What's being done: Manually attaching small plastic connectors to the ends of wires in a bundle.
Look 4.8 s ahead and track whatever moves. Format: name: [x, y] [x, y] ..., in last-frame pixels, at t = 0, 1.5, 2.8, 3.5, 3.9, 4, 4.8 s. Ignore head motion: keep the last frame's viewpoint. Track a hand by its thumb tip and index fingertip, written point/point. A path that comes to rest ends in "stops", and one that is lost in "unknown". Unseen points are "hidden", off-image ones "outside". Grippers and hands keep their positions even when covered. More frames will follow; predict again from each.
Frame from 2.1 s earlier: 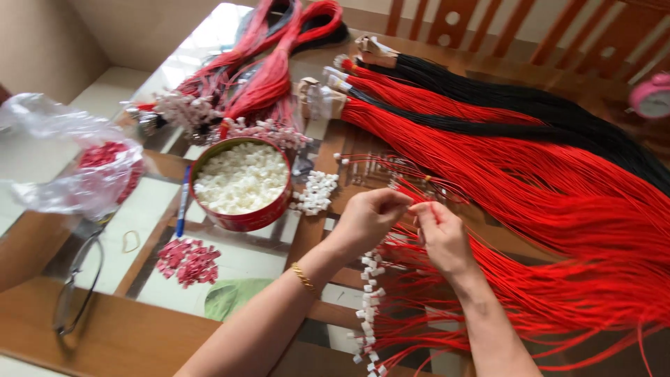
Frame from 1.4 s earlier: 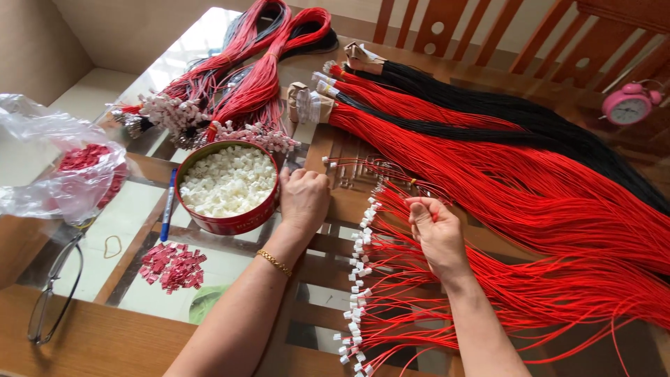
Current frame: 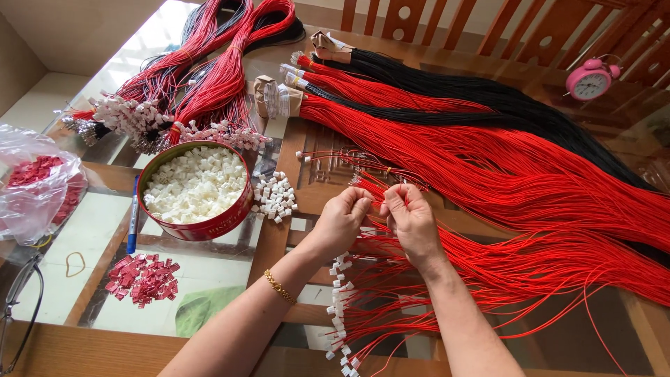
left hand: [366, 199]/[373, 202] [364, 198]/[372, 189] [367, 196]/[375, 190] [304, 206]/[305, 193] [310, 193]/[306, 192] [336, 189]/[336, 188] [364, 188]/[373, 187]
right hand: [388, 189]/[383, 198] [383, 202]/[385, 211] [377, 205]/[380, 212] [415, 185]/[401, 187] [393, 192]/[387, 191] [389, 193]/[383, 193] [380, 204]/[382, 206]

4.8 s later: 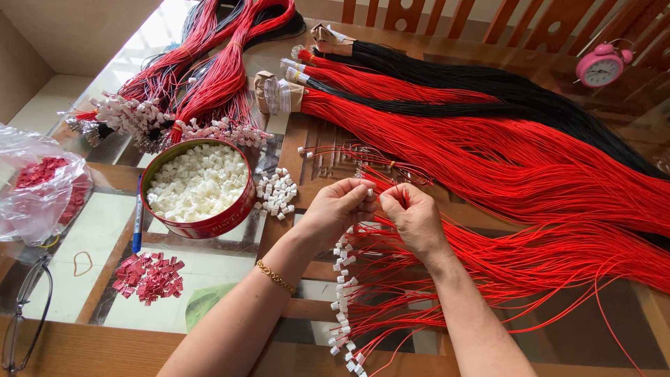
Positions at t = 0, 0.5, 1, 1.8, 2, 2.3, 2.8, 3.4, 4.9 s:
left hand: [363, 185]/[372, 183] [368, 187]/[372, 188] [336, 191]/[332, 178] [303, 182]/[300, 178] [350, 183]/[347, 177] [364, 190]/[365, 181] [361, 193]/[365, 183] [366, 193]/[369, 184] [370, 193]/[373, 184]
right hand: [381, 200]/[382, 202] [378, 203]/[377, 204] [389, 188]/[374, 194] [381, 190]/[381, 191] [377, 194]/[380, 188] [382, 191]/[381, 193] [378, 199]/[378, 205] stops

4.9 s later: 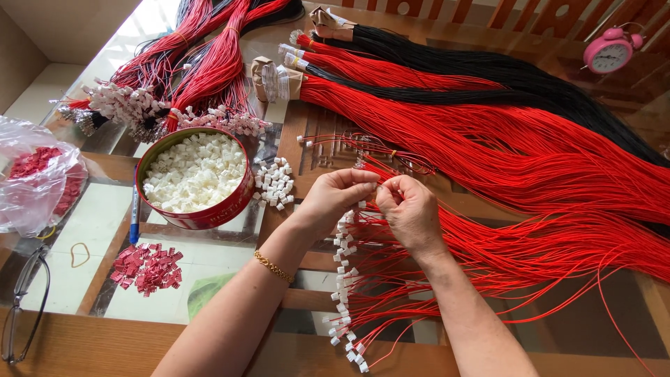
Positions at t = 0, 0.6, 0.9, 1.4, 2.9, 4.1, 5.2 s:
small white plastic connector: [376, 185] [363, 180] hidden hidden hidden hidden hidden
left hand: [372, 184]/[375, 174] [295, 162]/[297, 157] [283, 171]/[283, 171] [296, 175]/[301, 175] [361, 172]/[364, 177] [366, 177]/[369, 177] [280, 167]/[283, 167]
right hand: [376, 193]/[380, 196] [401, 174]/[389, 174] [407, 170]/[400, 171] [401, 172]/[389, 175] [379, 186]/[380, 193] [374, 195]/[379, 199] [394, 175]/[391, 180]

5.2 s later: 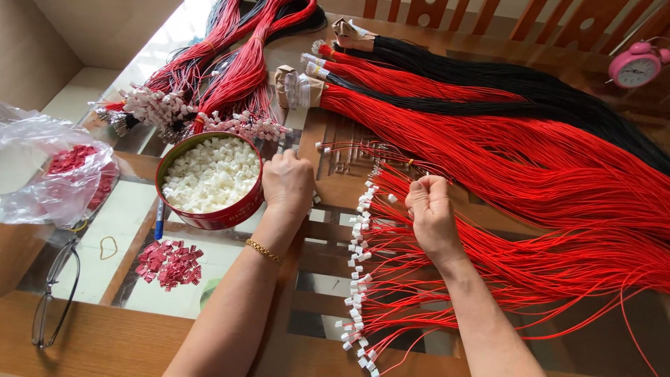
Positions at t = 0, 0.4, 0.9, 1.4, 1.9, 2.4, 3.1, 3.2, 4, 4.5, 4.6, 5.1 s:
small white plastic connector: hidden hidden hidden [380, 177] [382, 177] [385, 184] [388, 187] [388, 187] [389, 189] [390, 186] [388, 179] hidden
left hand: [299, 172]/[301, 171] [379, 186]/[382, 187] [385, 198]/[390, 194] [372, 174]/[380, 165] [373, 178]/[379, 166] [383, 185]/[385, 174] [383, 188]/[390, 176] [383, 188]/[390, 176] [385, 190]/[391, 177] [381, 190]/[387, 171] [347, 176]/[353, 157] [313, 175]/[310, 175]
right hand: [413, 183]/[409, 188] [386, 194]/[389, 191] [387, 200]/[391, 197] [403, 183]/[404, 185] [398, 188]/[400, 188] [399, 190]/[400, 193] [399, 197]/[401, 199] [399, 197]/[400, 199] [400, 197]/[404, 201] [400, 189]/[394, 193] [405, 184]/[394, 184] [418, 176]/[412, 180]

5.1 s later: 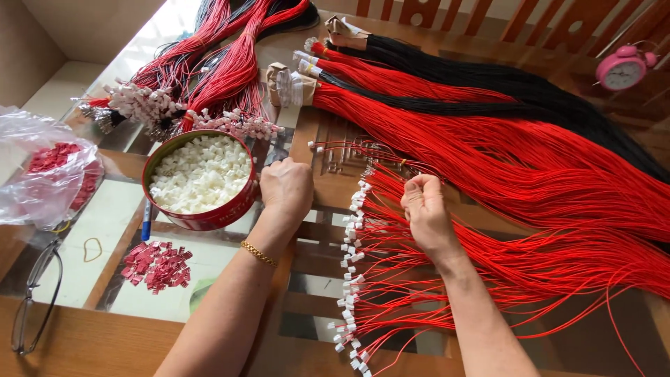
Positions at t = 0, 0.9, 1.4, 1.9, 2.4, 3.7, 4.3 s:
bunch of red wires with bare metal terminals: [463, 232] [465, 230] [463, 232] [458, 229] [426, 208] [411, 200] [413, 197]
bunch of red wires with white connectors: [400, 272] [400, 272] [400, 272] [400, 272] [400, 272] [398, 290] [399, 290]
left hand: [303, 179]/[301, 179] [376, 186]/[379, 178] [374, 190]/[381, 180] [381, 192]/[384, 183] [352, 201]/[358, 198] [331, 184]/[344, 179] [335, 183]/[345, 175]
right hand: [409, 181]/[403, 185] [397, 193]/[396, 198] [393, 197]/[395, 203] [389, 198]/[392, 200] [424, 191]/[412, 182] [416, 230]/[396, 231] [416, 214]/[402, 206]

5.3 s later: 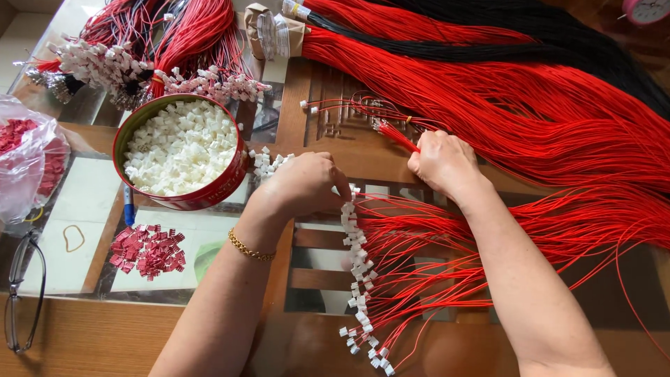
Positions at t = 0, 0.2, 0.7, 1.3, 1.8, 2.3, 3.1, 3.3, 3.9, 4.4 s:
bunch of red wires with bare metal terminals: [421, 153] [422, 151] [420, 153] [433, 152] [423, 160] [421, 156] [467, 125] [442, 151] [414, 157] [442, 155]
left hand: [337, 202]/[345, 200] [325, 202]/[331, 201] [357, 185]/[360, 184] [349, 179]/[358, 187] [352, 170]/[360, 163] [376, 176]/[377, 169] [367, 149]/[367, 126] [317, 49]/[337, 51] [393, 87]/[414, 105] [299, 165]/[296, 158]
right hand: [416, 158]/[424, 155] [417, 153]/[424, 147] [420, 161]/[426, 155] [424, 162]/[429, 150] [410, 175]/[418, 161] [404, 166]/[415, 158] [457, 117]/[455, 126] [426, 146]/[427, 168] [389, 151]/[382, 157] [416, 137]/[422, 143]

